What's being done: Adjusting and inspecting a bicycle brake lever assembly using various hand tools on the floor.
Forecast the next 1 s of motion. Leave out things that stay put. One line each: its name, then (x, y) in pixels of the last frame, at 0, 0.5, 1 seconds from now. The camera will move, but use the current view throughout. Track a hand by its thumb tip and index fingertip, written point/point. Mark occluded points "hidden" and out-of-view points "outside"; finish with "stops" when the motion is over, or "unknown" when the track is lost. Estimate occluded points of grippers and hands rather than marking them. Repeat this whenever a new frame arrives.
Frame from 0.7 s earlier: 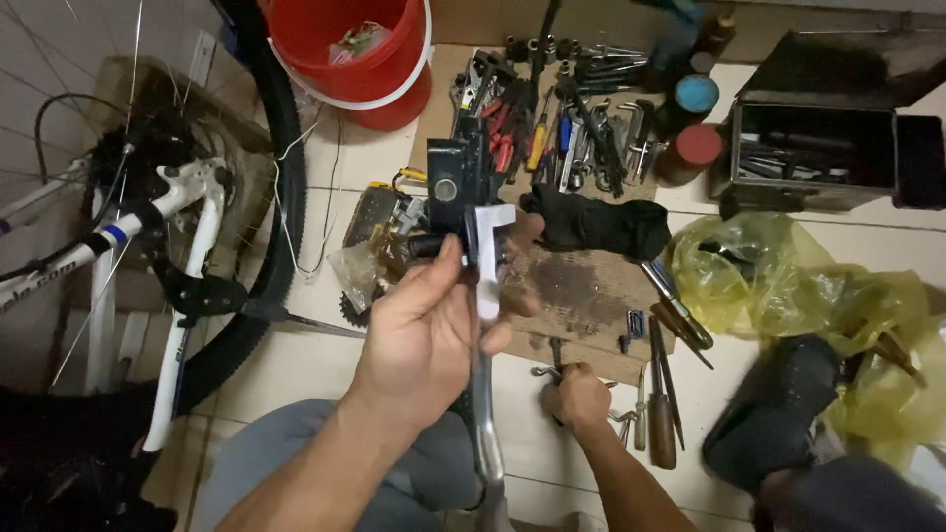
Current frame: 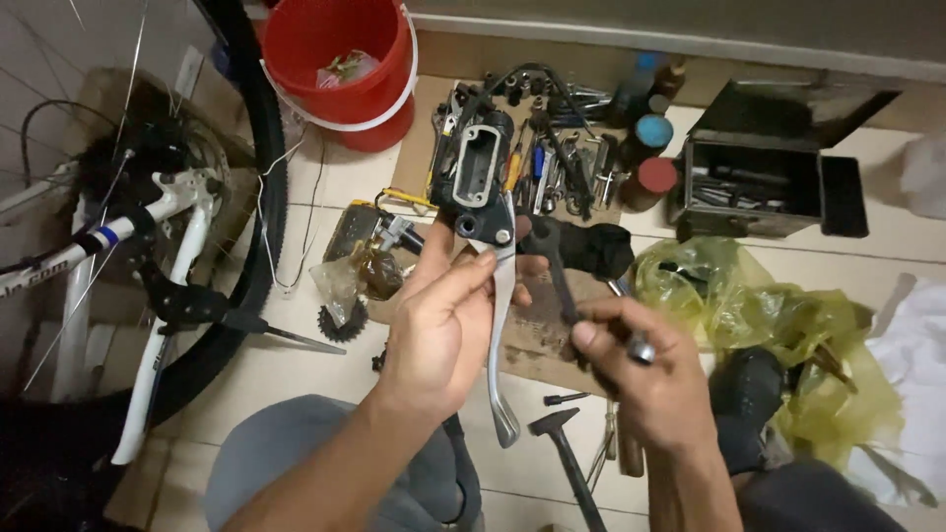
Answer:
brake lever assembly with black reservoir: (489, 222) (504, 235) (502, 244)
dark flat wrench: (560, 284) (538, 322) (523, 337)
silver socket wrench: (639, 349) (597, 380) (568, 385)
left hand: (486, 258)/(486, 203) (513, 278)/(479, 212) (523, 283)/(494, 210)
right hand: (578, 331)/(570, 320) (547, 364)/(541, 352) (519, 369)/(531, 308)

